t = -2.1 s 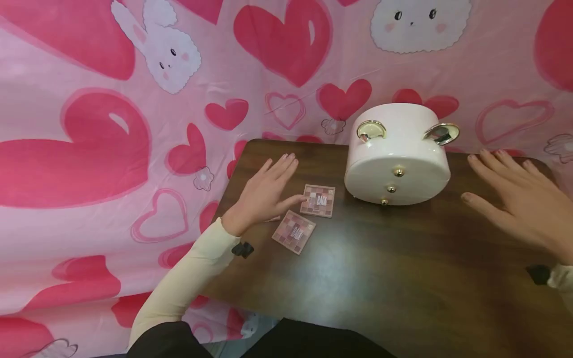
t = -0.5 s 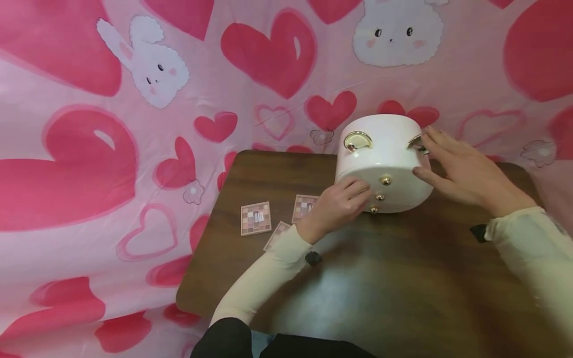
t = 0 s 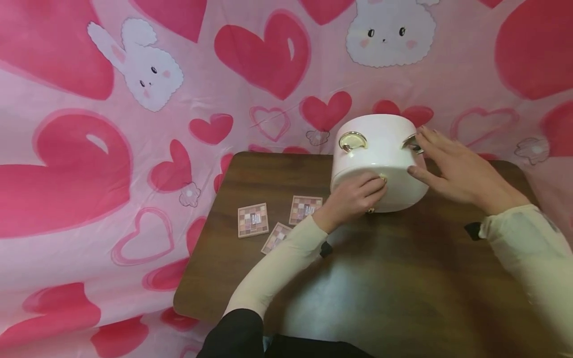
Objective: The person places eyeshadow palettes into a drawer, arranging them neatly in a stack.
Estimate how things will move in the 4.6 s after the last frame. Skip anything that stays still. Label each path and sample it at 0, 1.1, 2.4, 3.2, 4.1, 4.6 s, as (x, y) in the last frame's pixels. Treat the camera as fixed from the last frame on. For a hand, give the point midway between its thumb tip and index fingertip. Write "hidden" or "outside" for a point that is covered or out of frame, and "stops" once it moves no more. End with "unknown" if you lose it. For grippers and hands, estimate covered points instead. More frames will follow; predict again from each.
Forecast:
white drawer with gold knob: (381, 174) (381, 173) (384, 187) (382, 195) stops
left hand: (387, 190) (391, 187) (394, 217) (387, 238) (392, 246) (374, 239)

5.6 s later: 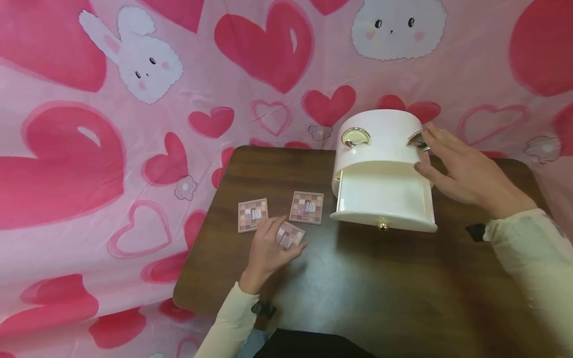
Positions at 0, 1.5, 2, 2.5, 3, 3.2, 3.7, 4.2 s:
square eyeshadow palette: (286, 236) (283, 238) (281, 228) (280, 213) (291, 198) (300, 193) (331, 184) (357, 179)
left hand: (296, 235) (276, 249) (272, 239) (272, 224) (280, 208) (288, 204) (313, 192) (337, 182)

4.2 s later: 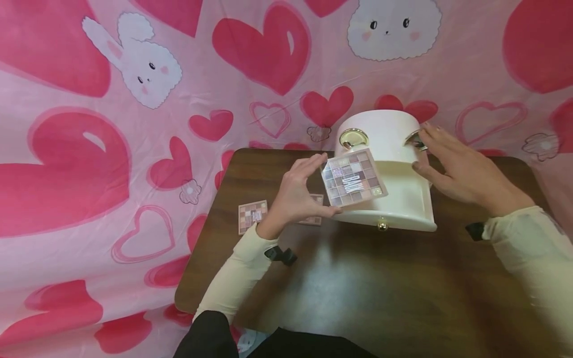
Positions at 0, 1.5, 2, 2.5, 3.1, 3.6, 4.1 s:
square eyeshadow palette: (354, 178) (363, 189) (366, 190) (367, 195) stops
left hand: (335, 182) (355, 186) (357, 187) (355, 187) (334, 188) (318, 191) (308, 196)

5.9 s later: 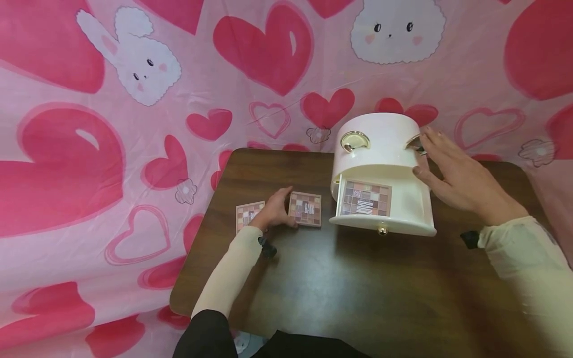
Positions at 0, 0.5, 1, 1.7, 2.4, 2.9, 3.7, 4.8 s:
square eyeshadow palette: (305, 209) (302, 200) (300, 190) (311, 188) (324, 187) (331, 185) (348, 187) (370, 188)
left hand: (295, 206) (290, 198) (287, 190) (296, 186) (309, 182) (315, 182) (332, 181) (355, 180)

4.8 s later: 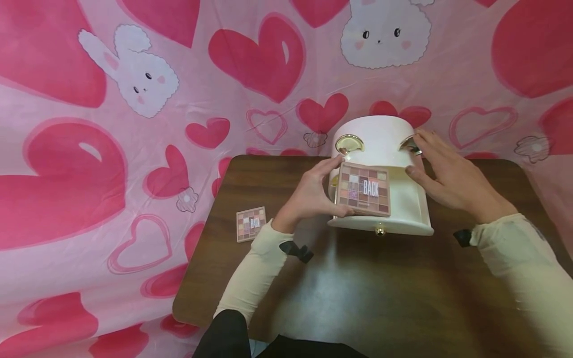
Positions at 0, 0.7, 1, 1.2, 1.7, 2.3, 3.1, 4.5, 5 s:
square eyeshadow palette: (364, 189) (369, 194) (368, 195) (368, 195) (366, 196) (372, 201) stops
left hand: (350, 182) (357, 188) (359, 189) (360, 190) (358, 195) (347, 192) (304, 198) (259, 216) (250, 223)

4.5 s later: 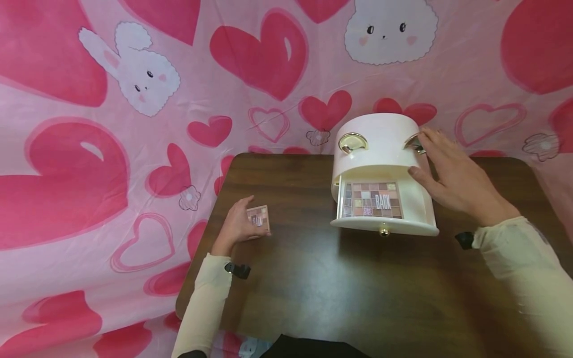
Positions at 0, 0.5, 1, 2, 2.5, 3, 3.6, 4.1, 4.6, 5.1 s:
square eyeshadow palette: (256, 221) (256, 221) (256, 221) (256, 222) (261, 220) (269, 210) (277, 201) (285, 197) (297, 194) (311, 189)
left hand: (261, 215) (252, 222) (249, 224) (245, 226) (250, 222) (258, 212) (266, 203) (272, 198) (283, 196) (295, 193)

